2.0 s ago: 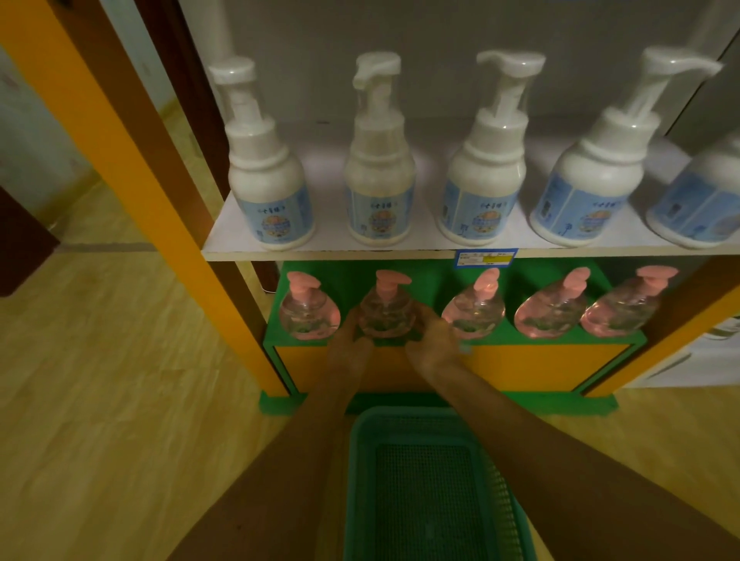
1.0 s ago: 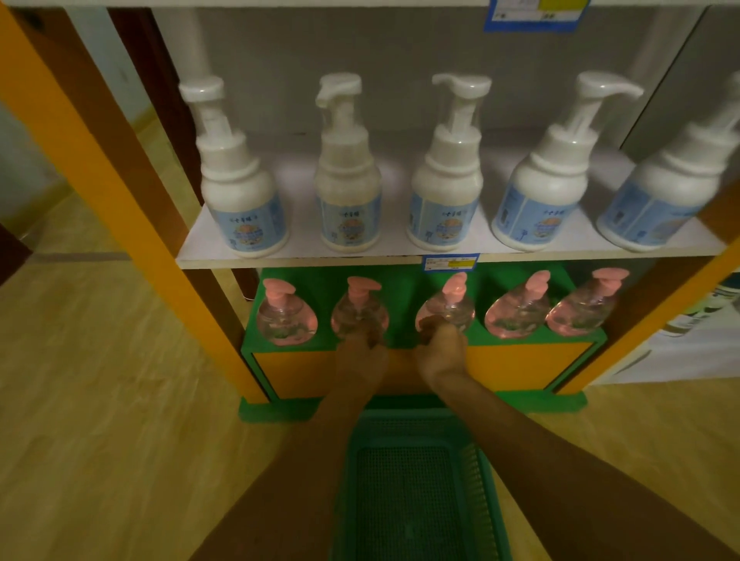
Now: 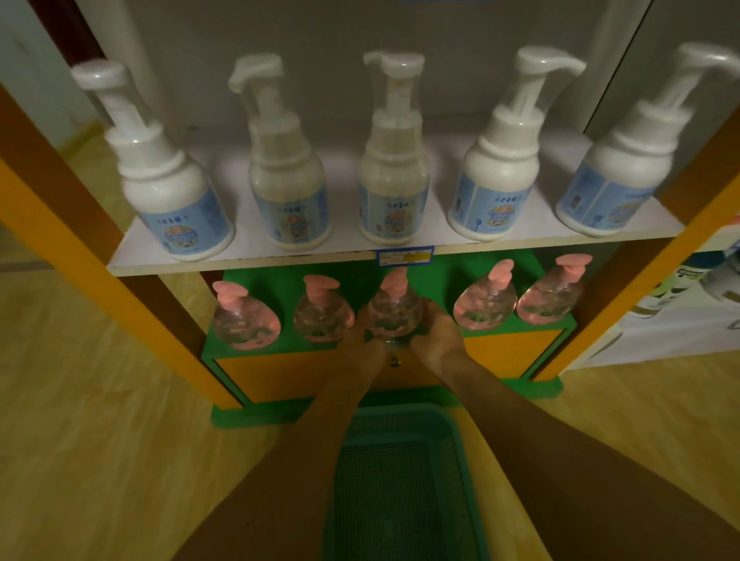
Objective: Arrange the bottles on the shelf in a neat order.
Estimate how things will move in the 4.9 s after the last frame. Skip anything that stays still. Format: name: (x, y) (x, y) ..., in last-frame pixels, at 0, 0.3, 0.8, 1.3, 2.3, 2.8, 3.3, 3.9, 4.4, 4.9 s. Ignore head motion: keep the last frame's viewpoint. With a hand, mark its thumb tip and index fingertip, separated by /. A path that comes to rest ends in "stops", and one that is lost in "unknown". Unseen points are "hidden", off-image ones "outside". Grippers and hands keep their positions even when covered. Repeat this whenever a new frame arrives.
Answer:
clear pink pump bottle: (486, 300) (486, 300) (486, 300) (486, 300) (482, 299) (464, 300) stops
left hand: (380, 324)/(379, 309) (378, 327)/(379, 308) (378, 322)/(387, 314) (392, 324)/(397, 318) (478, 329)/(469, 294) (459, 327)/(455, 296) (524, 338)/(512, 310) (543, 334)/(539, 294) (531, 338)/(525, 292) (494, 311)/(498, 299)
right hand: (408, 335)/(410, 304) (407, 335)/(412, 305) (408, 336)/(412, 305) (439, 345)/(443, 299) (505, 329)/(504, 298) (488, 334)/(487, 295) (566, 320)/(582, 307) (563, 315)/(574, 293) (554, 313)/(566, 296) (537, 313)/(552, 290)

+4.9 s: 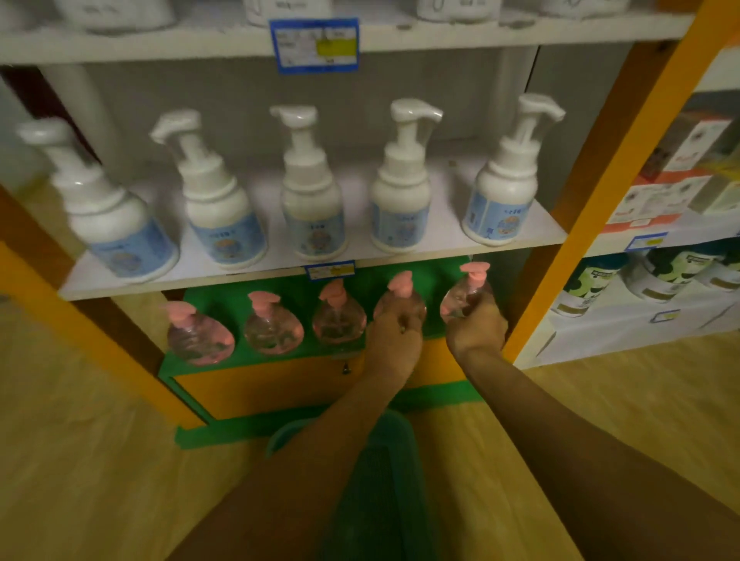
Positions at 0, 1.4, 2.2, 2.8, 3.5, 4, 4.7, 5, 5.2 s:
white pump bottle with blue label: (113, 220) (140, 218) (129, 220) stops
white pump bottle with blue label: (217, 208) (217, 208) (224, 207) (233, 213) stops
left hand: (412, 314)/(418, 304) (121, 278)/(120, 248) (219, 274)/(221, 236) (221, 272)/(238, 253) (311, 261)/(317, 221) (372, 252)/(374, 215) (392, 244)/(400, 217) (449, 242)/(452, 214) (499, 259)/(501, 220)
right hand: (454, 315)/(467, 294) (157, 296)/(159, 239) (257, 284)/(254, 231) (311, 261)/(303, 246) (342, 256)/(349, 220) (420, 254)/(434, 225) (423, 258)/(434, 217) (505, 243)/(511, 223) (515, 245)/(537, 215)

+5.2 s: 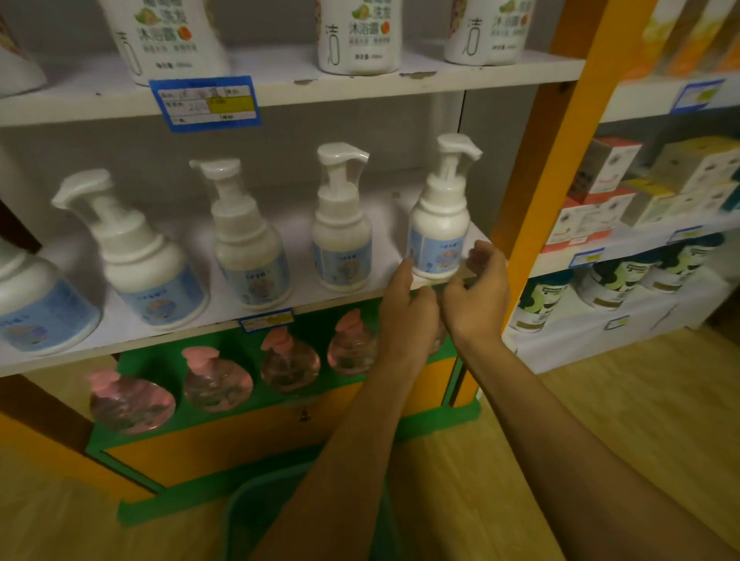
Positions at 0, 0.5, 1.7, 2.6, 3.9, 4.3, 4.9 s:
white pump bottle with blue label: (439, 220) (433, 216) (427, 209) stops
white pump bottle with fruit print: (14, 58) (14, 58) (14, 58) (14, 58) outside outside outside
white pump bottle with fruit print: (165, 37) (165, 37) (165, 37) (165, 37) (165, 37) (165, 37) outside
left hand: (435, 297)/(435, 254) (433, 289)/(426, 256) outside outside outside outside outside
right hand: (454, 277)/(472, 245) (435, 278)/(452, 239) outside outside outside (176, 33)/outside (190, 58)/outside

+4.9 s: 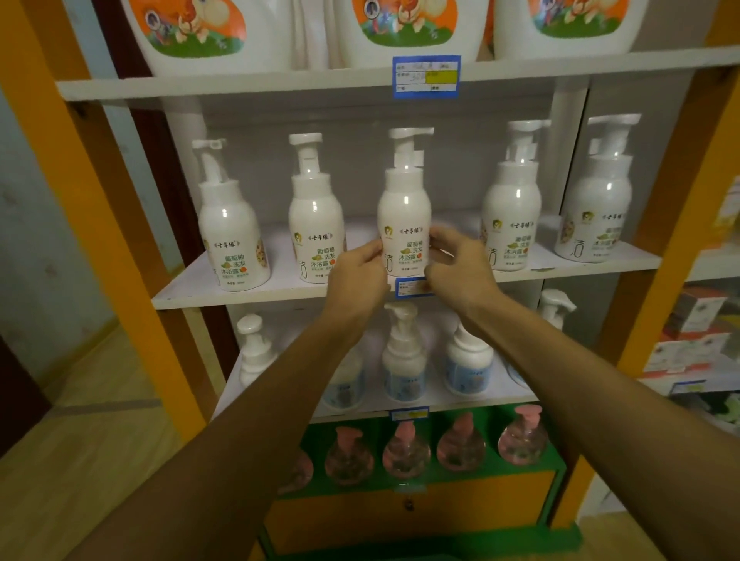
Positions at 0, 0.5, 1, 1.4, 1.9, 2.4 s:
white pump bottle with fruit print: (511, 207) (511, 207) (501, 207) (491, 207) stops
white pump bottle with fruit print: (598, 200) (598, 200) (598, 200) (598, 200) (598, 200) (573, 200)
left hand: (386, 250)/(399, 238) (479, 256)/(495, 237) (492, 273)/(501, 238) (479, 266)/(480, 237) (575, 272)/(577, 239) (560, 268)/(568, 236)
right hand: (423, 271)/(416, 233) (523, 260)/(530, 222) (521, 279)/(514, 232) (514, 282)/(507, 232) (615, 267)/(638, 226) (583, 277)/(591, 227)

